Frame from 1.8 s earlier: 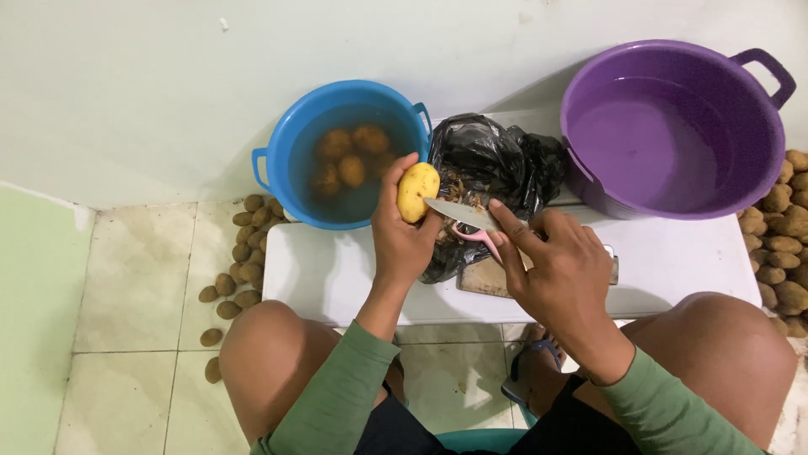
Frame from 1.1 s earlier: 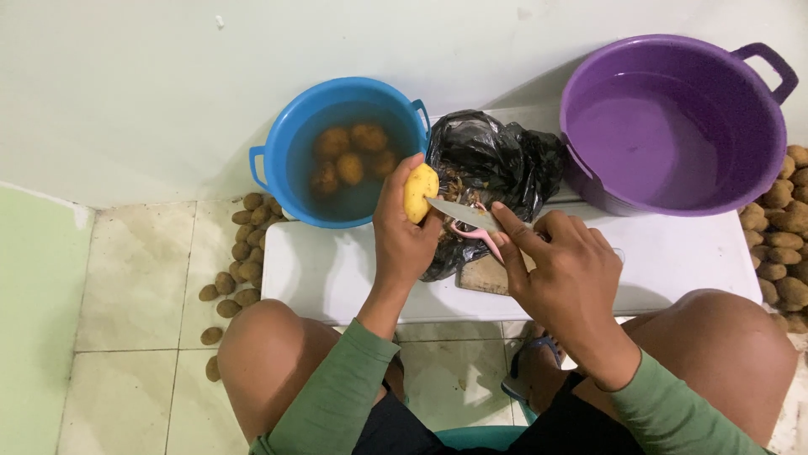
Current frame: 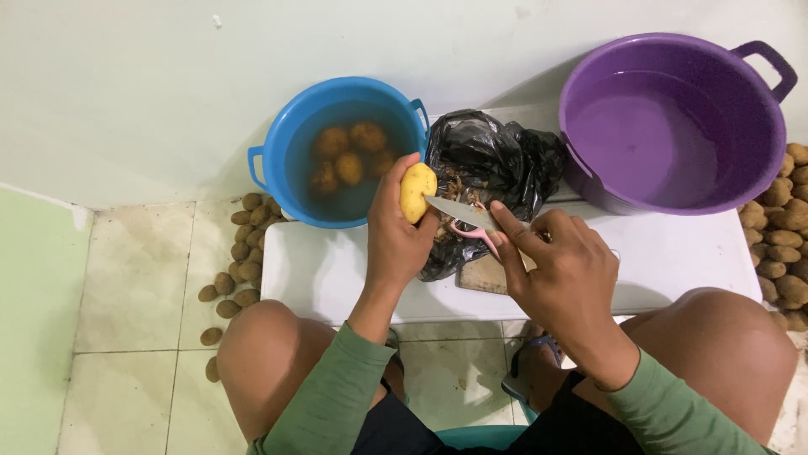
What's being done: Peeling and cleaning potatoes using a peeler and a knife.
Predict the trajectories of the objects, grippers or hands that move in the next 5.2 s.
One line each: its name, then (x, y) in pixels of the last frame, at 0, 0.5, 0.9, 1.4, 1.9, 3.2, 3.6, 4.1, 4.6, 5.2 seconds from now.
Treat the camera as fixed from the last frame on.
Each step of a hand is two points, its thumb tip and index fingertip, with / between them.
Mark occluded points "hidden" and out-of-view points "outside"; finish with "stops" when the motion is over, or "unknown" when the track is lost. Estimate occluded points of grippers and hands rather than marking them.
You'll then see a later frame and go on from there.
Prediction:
peeled yellow potato: (418, 191) (413, 194) (412, 202) (418, 205) (412, 220) (419, 237) (425, 220) (434, 232) (437, 234) (412, 216)
kitchen knife: (494, 222) (489, 209) (501, 214) (502, 214) (499, 220) (512, 203) (483, 230) (480, 233) (490, 218) (499, 224)
left hand: (432, 205)/(414, 152) (445, 203)/(419, 163) (436, 223)/(417, 178) (439, 233)/(430, 184) (414, 241)/(416, 196) (406, 245)/(448, 202) (442, 245)/(447, 199) (446, 259)/(458, 205) (465, 271)/(458, 210) (438, 243)/(428, 190)
right hand: (503, 233)/(494, 212) (496, 220)/(491, 196) (510, 226)/(502, 205) (514, 224)/(504, 209) (510, 226)/(498, 211) (519, 217)/(514, 196) (491, 234)/(482, 215) (491, 240)/(480, 220) (506, 230)/(497, 211) (509, 232)/(502, 211)

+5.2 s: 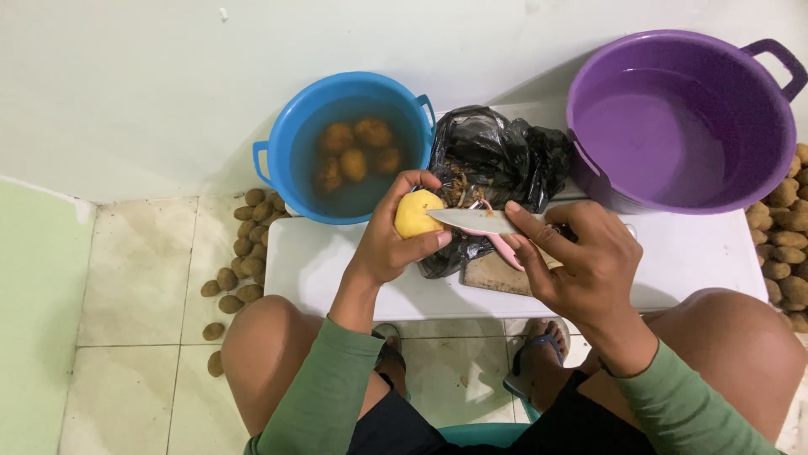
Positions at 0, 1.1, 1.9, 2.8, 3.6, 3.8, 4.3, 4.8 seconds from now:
peeled yellow potato: (419, 215) (416, 208) (416, 210) (426, 219) (445, 218) (440, 209) stops
kitchen knife: (508, 224) (497, 224) (500, 227) (497, 228) (516, 199) (514, 208) (493, 236) (507, 211)
left hand: (446, 243)/(436, 188) (443, 230)/(432, 185) (448, 231)/(432, 193) (452, 245)/(447, 202) (470, 243)/(458, 199) (459, 228)/(450, 189) (449, 215)/(452, 179) (446, 218)/(433, 161)
right hand: (518, 232)/(511, 211) (507, 233)/(502, 211) (509, 236)/(502, 216) (504, 232)/(496, 215) (524, 208)/(518, 198) (522, 212)/(515, 206) (503, 233)/(488, 234) (517, 216)/(507, 224)

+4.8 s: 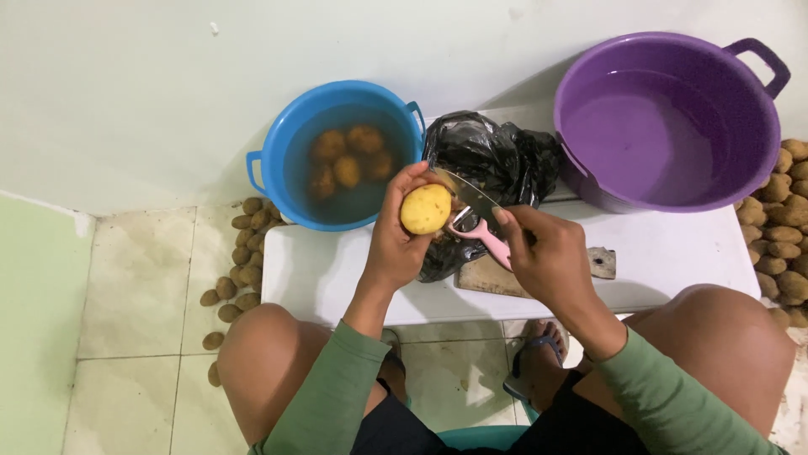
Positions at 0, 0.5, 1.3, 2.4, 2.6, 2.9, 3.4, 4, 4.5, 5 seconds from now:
peeled yellow potato: (425, 209) (414, 206) (395, 214) (396, 205) (396, 205) (406, 203) (396, 203) (400, 200) (401, 195) (409, 209)
kitchen knife: (495, 212) (499, 214) (484, 232) (478, 235) (477, 233) (467, 233) (479, 232) (479, 226) (495, 203) (486, 217)
left hand: (436, 220)/(421, 165) (423, 227)/(400, 180) (396, 239)/(394, 191) (413, 225)/(388, 190) (415, 223)/(387, 190) (423, 219)/(397, 187) (413, 221)/(387, 188) (424, 215)/(387, 189) (418, 213)/(396, 177) (392, 225)/(421, 174)
right hand: (505, 216)/(496, 225) (510, 217)/(500, 214) (503, 242)/(489, 223) (495, 242)/(485, 226) (492, 243)/(484, 224) (478, 244)/(472, 229) (492, 241)/(486, 225) (496, 237)/(489, 219) (500, 216)/(495, 202) (501, 228)/(489, 209)

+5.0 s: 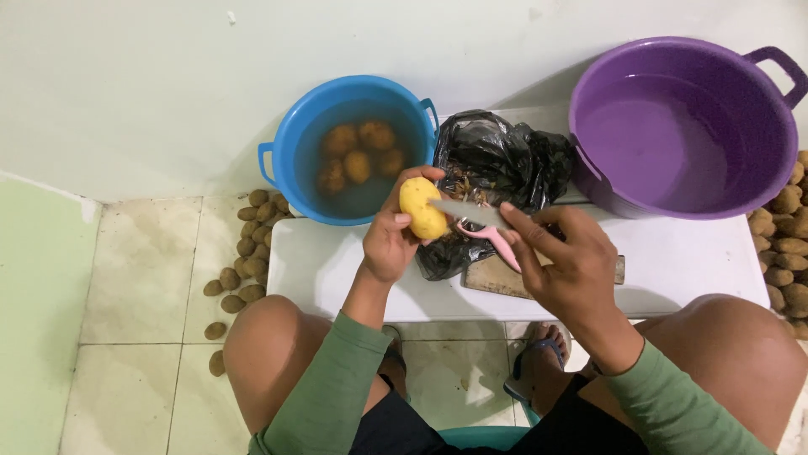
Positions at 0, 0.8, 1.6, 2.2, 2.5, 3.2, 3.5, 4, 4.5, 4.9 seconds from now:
peeled yellow potato: (423, 207) (401, 205) (420, 193) (497, 203) (647, 126) (647, 159) (644, 157) (627, 180) stops
kitchen knife: (502, 219) (541, 184) (551, 214) (568, 242) stops
left hand: (406, 222)/(436, 172) (390, 203)/(416, 173) (399, 185)/(423, 161) (470, 224)/(459, 188) (409, 215)/(411, 191) (382, 195)/(383, 179) (381, 195)/(382, 178) (384, 190)/(381, 190) (358, 181)/(357, 170) (347, 166)/(350, 158)
right hand: (516, 230)/(505, 210) (554, 198)/(547, 182) (533, 243)/(544, 216) (487, 223)/(504, 178) (643, 151)/(650, 106) (670, 145)/(660, 146) (654, 156)/(661, 162) (689, 110)/(696, 96) (720, 95)/(733, 101) (673, 155)/(698, 148)

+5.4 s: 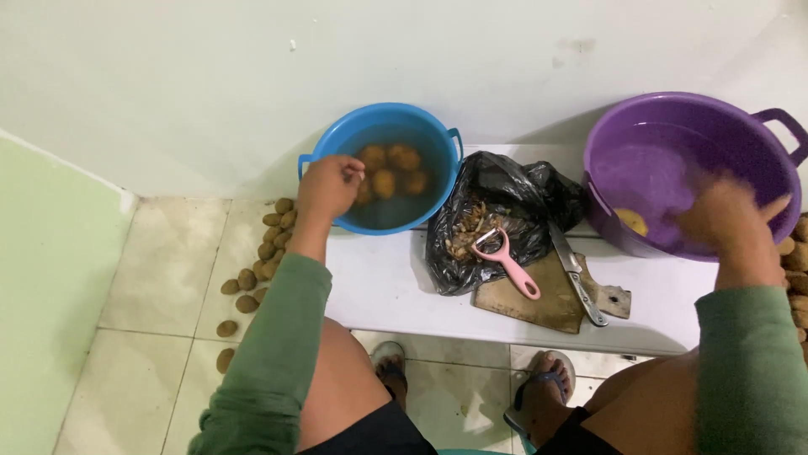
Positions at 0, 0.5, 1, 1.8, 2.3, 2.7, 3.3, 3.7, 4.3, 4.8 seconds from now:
unpeeled brown potato: (361, 191) (361, 195) (363, 186) (369, 168) (370, 189) (381, 194) (396, 192) (387, 192) (382, 187) (387, 196)
left hand: (358, 173)/(363, 170) (363, 195)/(355, 194) (367, 200)/(365, 201) (367, 162)/(375, 143) (376, 184)/(373, 174) (388, 191)/(386, 190) (383, 198)/(377, 179) (380, 175)/(388, 181) (380, 165)/(370, 176) (394, 196)/(380, 185)
right hand: (658, 218)/(678, 167) (654, 184)/(678, 160) (632, 182)/(656, 161) (550, 217)/(553, 192) (541, 230)/(542, 205) (536, 235)/(530, 212) (401, 207)/(399, 186) (393, 193)/(389, 185) (376, 211)/(380, 170) (389, 208)/(407, 207)

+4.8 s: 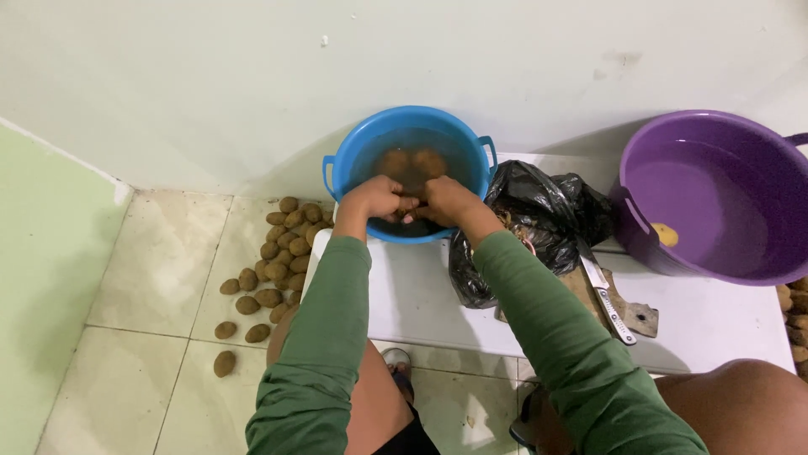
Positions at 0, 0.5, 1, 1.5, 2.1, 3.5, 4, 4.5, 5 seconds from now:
left hand: (421, 203)/(403, 190) (402, 174)/(393, 190) (412, 185)/(405, 188) (420, 198)/(407, 198) (425, 184)/(417, 188) (418, 184)/(413, 179) (415, 165)/(413, 175) (410, 172)/(404, 172) (409, 166)/(406, 169)
right hand: (410, 214)/(428, 214) (410, 215)/(408, 182) (412, 197)/(420, 199) (410, 208)/(409, 187) (414, 212)/(421, 198) (413, 198)/(416, 193) (416, 175)/(432, 188) (412, 176)/(421, 193) (392, 204)/(409, 168)

